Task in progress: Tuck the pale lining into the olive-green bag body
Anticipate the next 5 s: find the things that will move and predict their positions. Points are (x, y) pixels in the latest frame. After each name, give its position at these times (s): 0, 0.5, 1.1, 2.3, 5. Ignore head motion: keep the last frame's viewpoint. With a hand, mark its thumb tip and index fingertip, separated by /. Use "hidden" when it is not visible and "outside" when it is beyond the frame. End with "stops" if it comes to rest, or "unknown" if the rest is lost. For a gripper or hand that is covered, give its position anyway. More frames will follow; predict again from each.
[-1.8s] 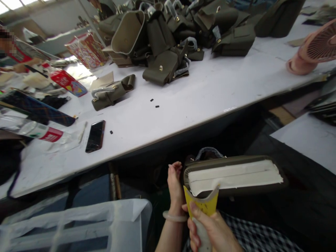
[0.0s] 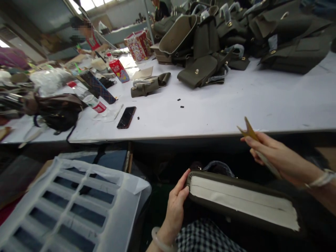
yellow forked scraper tool: (257, 146) (238, 113) (243, 117) stops
olive-green bag body with pale lining: (243, 201) (245, 204) (238, 202) (233, 196) hidden
right hand: (244, 138)/(241, 138) (233, 114)/(237, 106) (270, 133)/(268, 124) (290, 203)/(279, 187) unknown

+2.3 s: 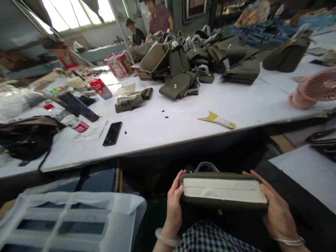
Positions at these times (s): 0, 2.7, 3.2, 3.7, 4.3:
olive-green bag body with pale lining: (223, 191) hidden (216, 182) stops
olive-green oblong base panel: hidden hidden (249, 244) (231, 203) (228, 191)

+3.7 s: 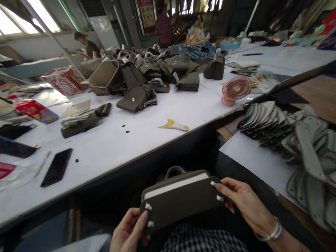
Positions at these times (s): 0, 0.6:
olive-green oblong base panel: (182, 202) (183, 191)
left hand: (150, 211)/(147, 216) (144, 199)/(141, 213)
right hand: (215, 184)/(217, 192) (206, 176)/(212, 185)

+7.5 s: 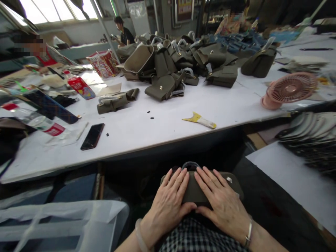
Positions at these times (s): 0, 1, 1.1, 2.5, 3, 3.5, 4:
left hand: (196, 206)/(191, 173) (165, 179)/(160, 191) (165, 179)/(160, 191) (181, 196)/(182, 175) (186, 207)/(189, 181) (186, 204)/(189, 182) (184, 185)/(185, 169)
right hand: (198, 202)/(194, 174) (213, 199)/(215, 169) (213, 199)/(215, 170) (212, 203)/(210, 172) (208, 203)/(202, 177) (207, 202)/(202, 178) (209, 179)/(209, 166)

